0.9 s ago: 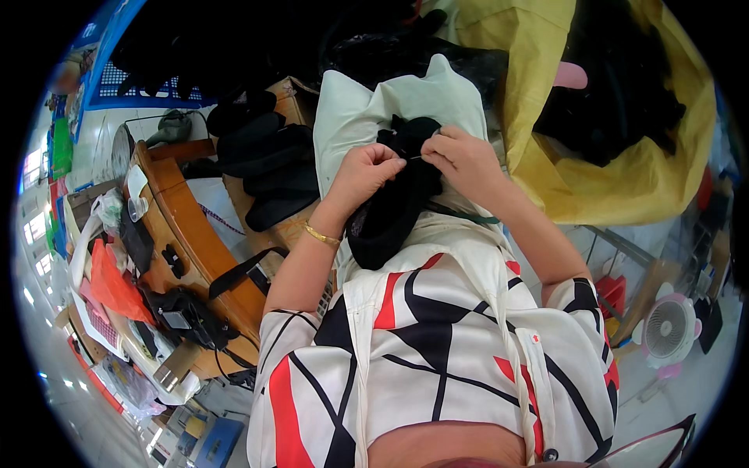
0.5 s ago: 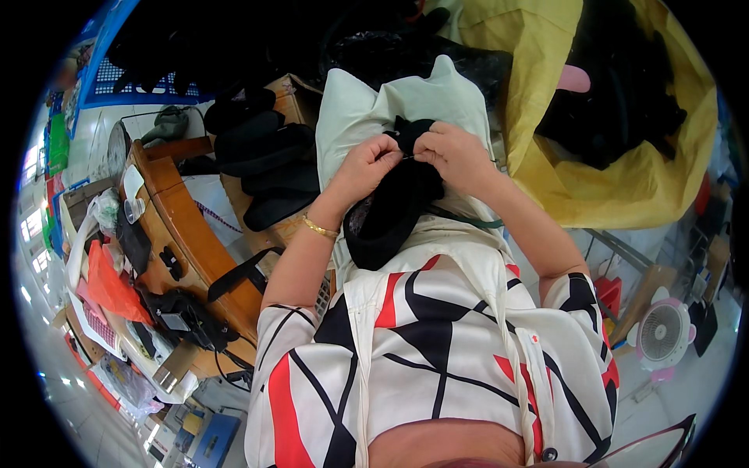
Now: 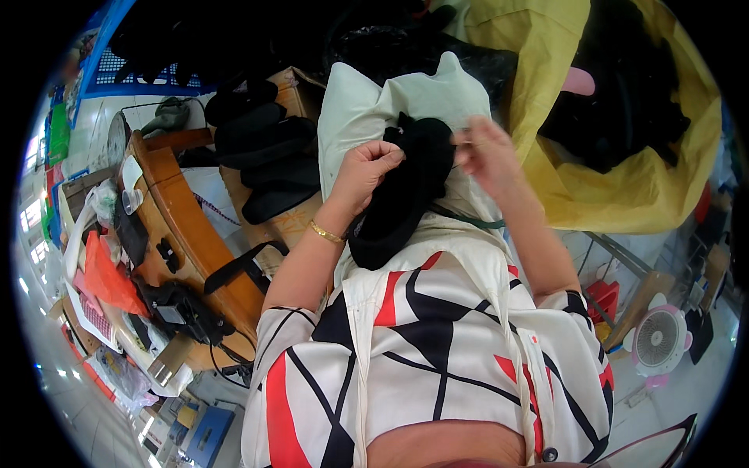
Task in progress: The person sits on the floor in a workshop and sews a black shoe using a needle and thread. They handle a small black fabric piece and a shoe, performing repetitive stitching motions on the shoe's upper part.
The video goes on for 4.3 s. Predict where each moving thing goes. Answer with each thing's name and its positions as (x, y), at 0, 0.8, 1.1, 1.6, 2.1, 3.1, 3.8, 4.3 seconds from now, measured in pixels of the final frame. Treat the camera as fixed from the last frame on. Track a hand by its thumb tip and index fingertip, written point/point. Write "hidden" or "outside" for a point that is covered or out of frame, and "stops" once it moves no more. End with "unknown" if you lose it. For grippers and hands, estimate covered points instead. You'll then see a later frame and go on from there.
needle with black thread: (460, 142) (620, 176) (662, 195) (463, 153) (427, 155) (595, 114) (689, 122) (713, 116)
left hand: (402, 153)/(403, 155) (413, 155)/(389, 156) (415, 149)/(400, 136) (413, 153)/(403, 149) (407, 151)/(409, 157) (412, 161)/(408, 158) (414, 151)/(406, 152) (415, 149)/(411, 147)
right hand: (473, 128)/(474, 129) (640, 175)/(634, 177) (670, 190)/(669, 190) (469, 161)/(468, 148) (437, 164)/(436, 153) (620, 117)/(618, 123) (711, 134)/(709, 140) (690, 92)/(688, 83)

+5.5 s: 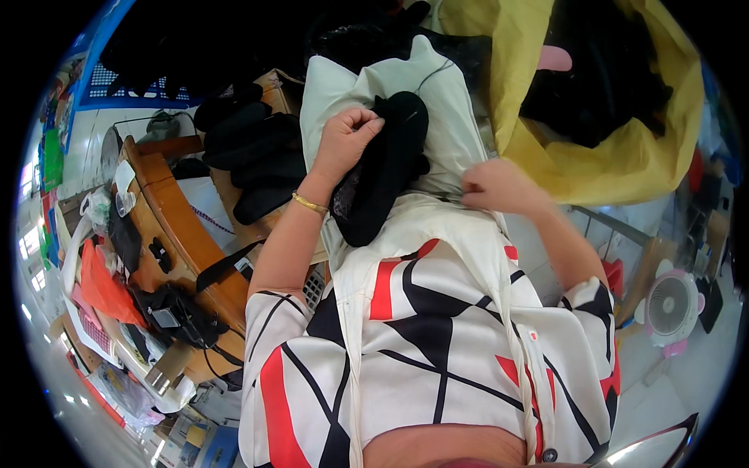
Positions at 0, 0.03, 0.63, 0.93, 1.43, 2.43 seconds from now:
black fabric shoe: (385, 171) (385, 171) (385, 174) (385, 175) (385, 175) (398, 161)
needle with black thread: (434, 75) (434, 75) (434, 75) (434, 75) (434, 75) (449, 103)
green-handled scissors: (454, 199) (456, 197) (408, 134) (407, 133) (408, 137) (455, 186)
left hand: (381, 122)/(380, 124) (381, 122)/(381, 124) (387, 124)/(389, 128) (389, 126)/(391, 130) (390, 126)/(390, 129) (420, 175)/(399, 179)
right hand: (467, 198)/(467, 192) (474, 199)/(475, 194) (409, 149)/(429, 134) (409, 144)/(428, 139) (410, 149)/(429, 147) (456, 146)/(457, 140)

